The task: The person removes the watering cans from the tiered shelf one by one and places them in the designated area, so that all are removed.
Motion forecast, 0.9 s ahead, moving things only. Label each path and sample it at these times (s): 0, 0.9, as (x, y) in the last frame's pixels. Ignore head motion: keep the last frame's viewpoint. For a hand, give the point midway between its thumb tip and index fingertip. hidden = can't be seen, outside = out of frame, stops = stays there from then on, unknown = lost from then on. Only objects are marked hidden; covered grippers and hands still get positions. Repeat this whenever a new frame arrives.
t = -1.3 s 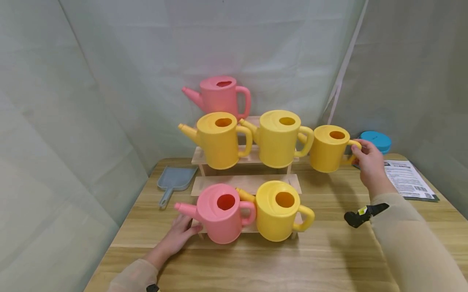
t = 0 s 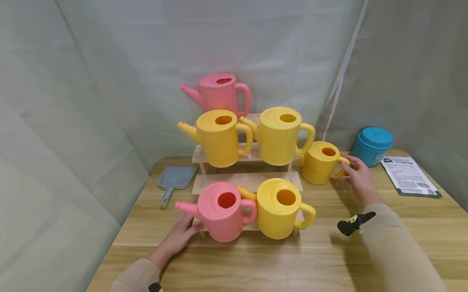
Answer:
right hand: (335, 158) (326, 104)

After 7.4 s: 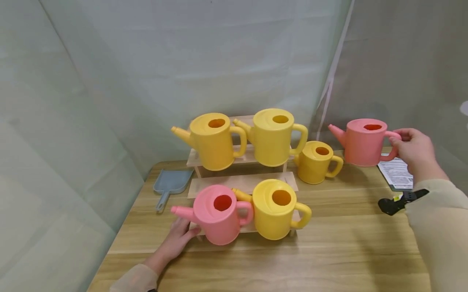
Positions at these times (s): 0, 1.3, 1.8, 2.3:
pink watering can: (363, 143) (359, 162) stops
right hand: (386, 134) (379, 163) (387, 143) (342, 120)

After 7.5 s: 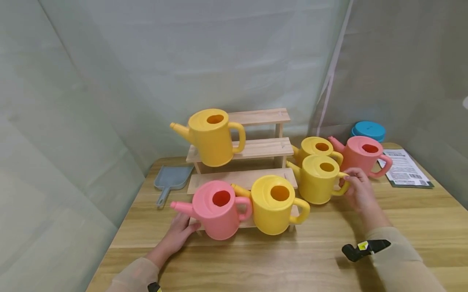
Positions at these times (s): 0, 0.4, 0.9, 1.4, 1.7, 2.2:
right hand: (340, 173) (339, 178) (338, 178) (341, 163) (333, 140) (293, 116)

